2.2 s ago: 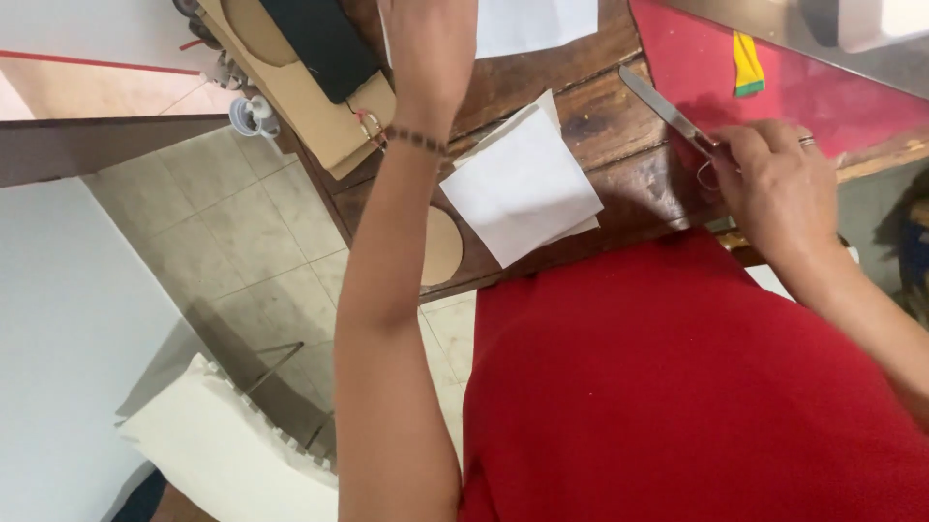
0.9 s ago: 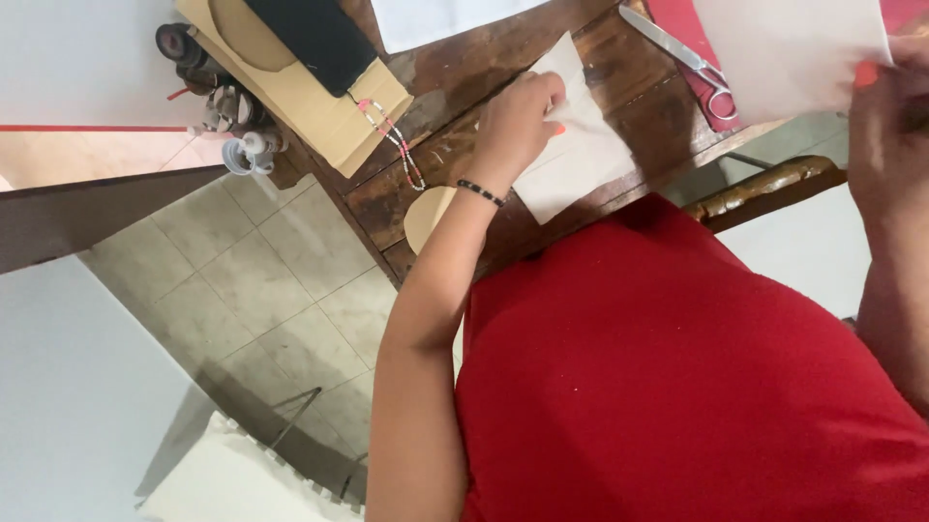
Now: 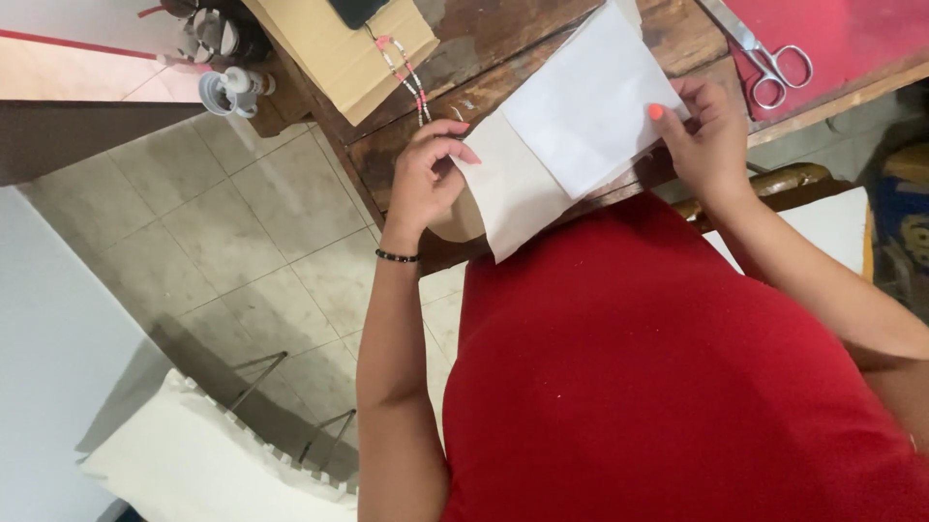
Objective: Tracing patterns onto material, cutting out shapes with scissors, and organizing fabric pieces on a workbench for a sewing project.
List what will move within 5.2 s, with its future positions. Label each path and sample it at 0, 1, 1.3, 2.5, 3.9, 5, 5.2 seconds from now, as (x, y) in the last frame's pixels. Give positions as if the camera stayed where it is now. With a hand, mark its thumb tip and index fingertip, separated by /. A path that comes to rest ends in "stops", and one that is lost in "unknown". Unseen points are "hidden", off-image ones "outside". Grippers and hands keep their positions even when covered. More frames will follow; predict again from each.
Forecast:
cream folded fabric: (530, 167) (593, 125) (589, 118) (548, 180) (545, 186) (610, 102) (618, 98)
white fabric square: (592, 101) (632, 49) (629, 48) (612, 90) (600, 100) (633, 39) hidden
left hand: (452, 169)/(475, 164) (572, 71)/(558, 65) (545, 120)/(530, 96) (478, 175)/(516, 169) (478, 180)/(513, 172) (579, 83)/(558, 79) (594, 75)/(565, 76)
right hand: (655, 105)/(663, 97) (642, 130)/(635, 125) (632, 124)/(642, 118) (591, 140)/(572, 124) (637, 85)/(637, 64) (629, 164)/(634, 145) (674, 114)/(661, 103)

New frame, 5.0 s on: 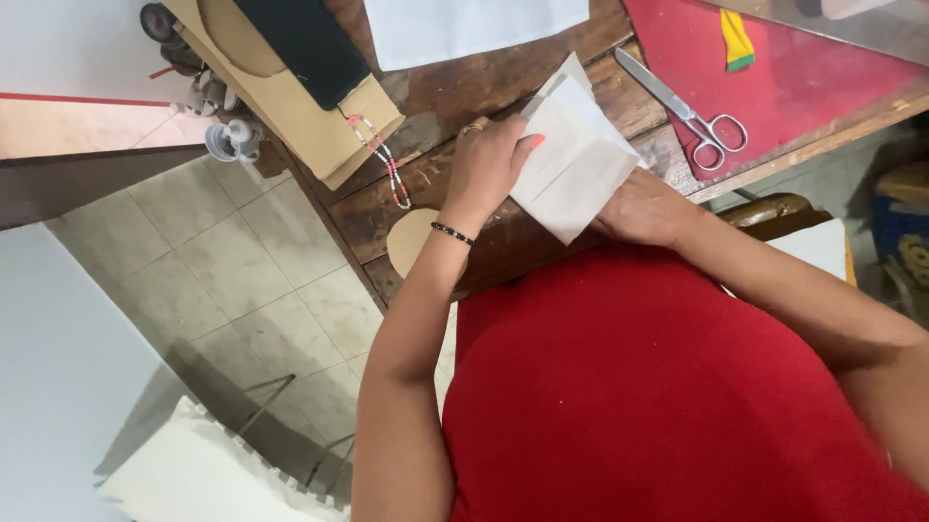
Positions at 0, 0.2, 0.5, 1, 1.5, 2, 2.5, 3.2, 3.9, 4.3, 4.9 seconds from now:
cream folded fabric: (572, 160) (577, 157) (575, 155) (556, 150) (556, 150) (551, 146) (531, 182) (542, 171) (531, 165) (449, 200) (444, 189)
white fabric square: (585, 109) hidden hidden hidden hidden hidden hidden hidden (562, 215) (524, 180) (524, 179)
left hand: (540, 147)/(522, 142) (550, 142)/(526, 141) (553, 128)/(530, 123) (586, 197)/(547, 140) (597, 209)/(548, 142) (564, 243)/(536, 166) (554, 257)/(513, 193) (566, 233)/(546, 193) (518, 229)/(515, 212) (472, 280)/(478, 291) (498, 203)/(485, 173)
right hand: (591, 217)/(597, 198) (625, 176)/(615, 165) (608, 161)/(621, 124) (612, 167)/(623, 136) (612, 160)/(628, 134) (512, 226)/(495, 163) (550, 171)/(536, 130) (612, 170)/(616, 146) (612, 186)/(611, 158) (587, 165)/(588, 143) (569, 149)/(576, 109)

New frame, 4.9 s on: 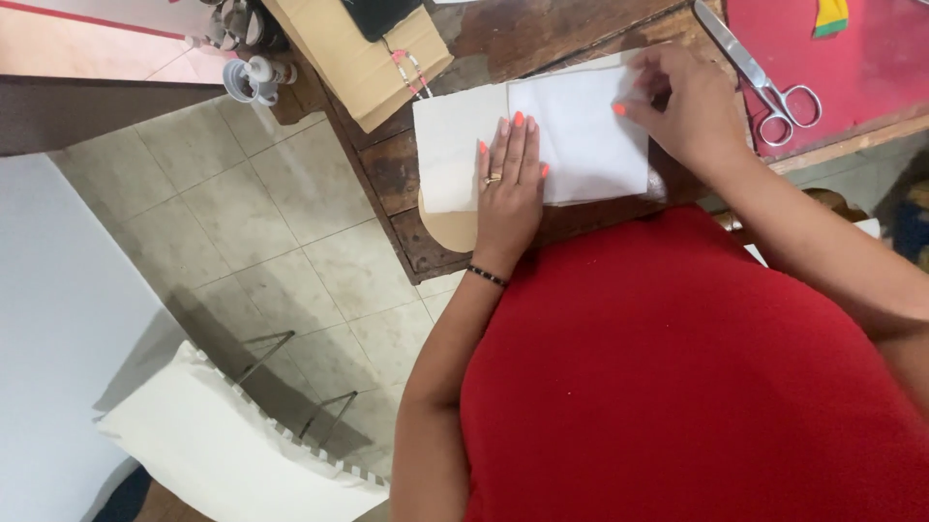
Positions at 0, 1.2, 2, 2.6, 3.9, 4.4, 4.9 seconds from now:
cream folded fabric: (486, 142) (486, 142) (507, 144) (585, 138) (607, 125) stops
white fabric square: (579, 135) (595, 135) (654, 72) stops
round cardboard template: (453, 225) (453, 225) (453, 225) (453, 225) (453, 225) (453, 225) (458, 203)
left hand: (542, 162)/(534, 126) (559, 177)/(537, 147) (450, 168)/(429, 151) (560, 172)/(553, 124) (631, 187)/(602, 97) (617, 192)/(582, 109) (500, 232)/(436, 156)
right hand: (625, 108)/(641, 64) (646, 124)/(663, 80) (564, 203)/(545, 161) (614, 152)/(620, 116) (610, 178)/(621, 93) (634, 157)/(620, 130) (636, 163)/(637, 102)

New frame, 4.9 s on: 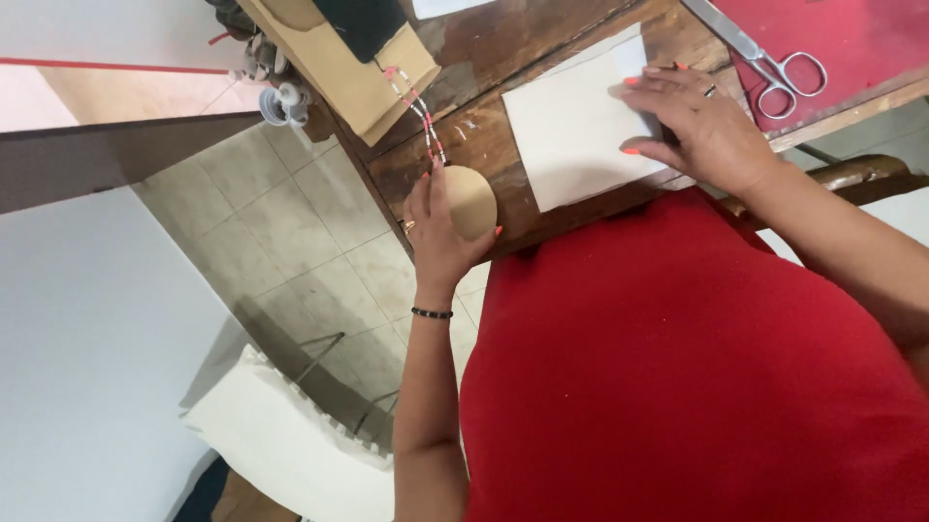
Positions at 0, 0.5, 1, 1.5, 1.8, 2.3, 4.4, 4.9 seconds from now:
round cardboard template: (460, 206) (580, 124) (504, 158) (423, 216) stops
left hand: (503, 230)/(435, 163) (605, 186)/(585, 71) (544, 195)/(490, 130) (618, 166)/(590, 106) (609, 167)/(548, 105) (620, 177)/(553, 97) unknown
right hand: (628, 153)/(622, 93) (638, 149)/(647, 70) (638, 152)/(636, 79) (627, 136)/(622, 85) (590, 164)/(578, 81) outside unknown

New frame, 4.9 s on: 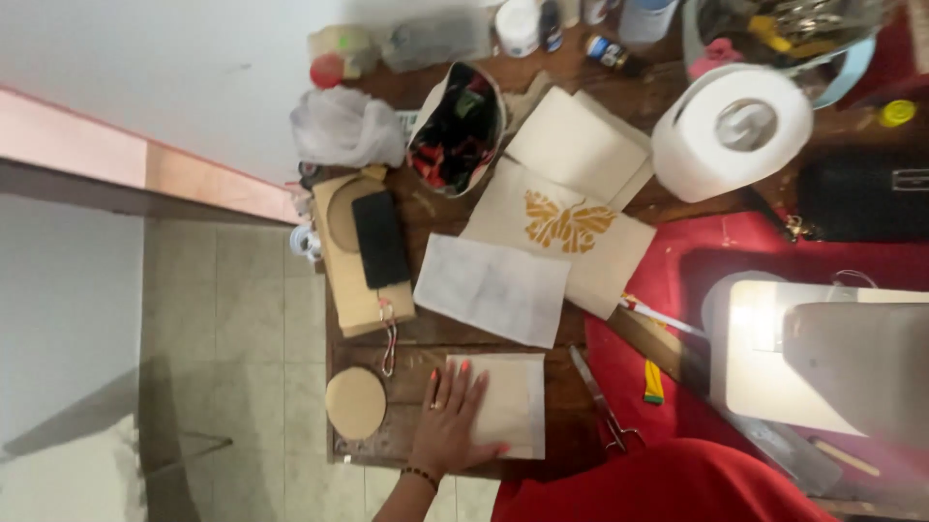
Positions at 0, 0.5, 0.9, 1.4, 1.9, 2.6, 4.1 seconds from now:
cream folded fabric: (496, 406) (496, 406) (496, 406) (496, 406) (496, 406) (499, 426) (491, 435)
sequined pincushion: (631, 100) (516, 219) (438, 300) (440, 295) (443, 298) (426, 308) (426, 308)
left hand: (509, 447)/(484, 374) (494, 461)/(476, 391) (493, 461)/(471, 396) (440, 331)/(418, 298) (435, 330)/(411, 302) (477, 389)/(474, 371) (473, 399)/(474, 384)

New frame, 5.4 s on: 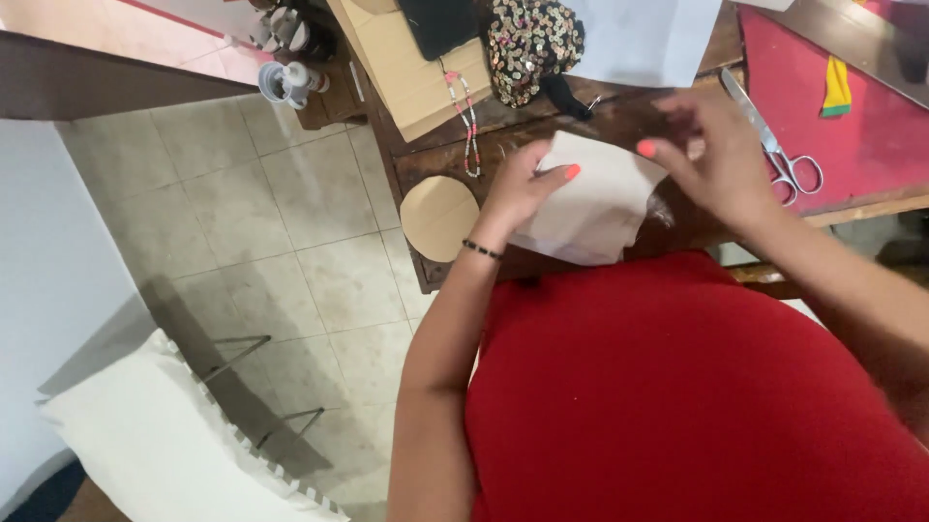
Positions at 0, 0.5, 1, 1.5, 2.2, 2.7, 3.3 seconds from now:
cream folded fabric: (595, 199) (602, 193) (596, 180) (610, 178) (608, 180) (608, 185) (601, 187)
left hand: (580, 167)/(568, 151) (567, 200)/(551, 172) (566, 203)/(555, 201) (589, 225)/(566, 209) (593, 233)/(575, 213) (588, 239)/(580, 214) (587, 244)/(576, 212)

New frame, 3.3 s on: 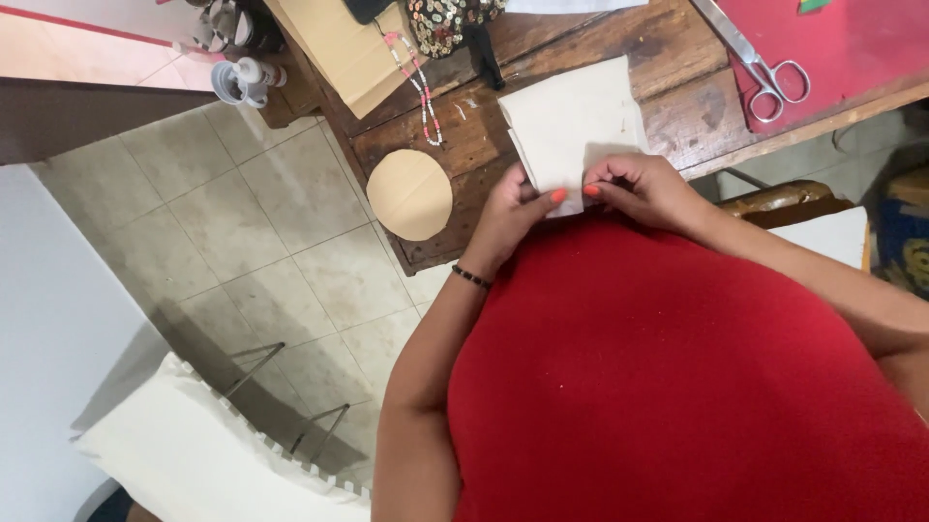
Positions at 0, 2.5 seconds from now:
cream folded fabric: (573, 130) (545, 142)
round cardboard template: (409, 194) (537, 143)
left hand: (567, 194)/(553, 162) (537, 169)/(506, 122)
right hand: (588, 187)/(587, 186) (792, 28)/(796, 42)

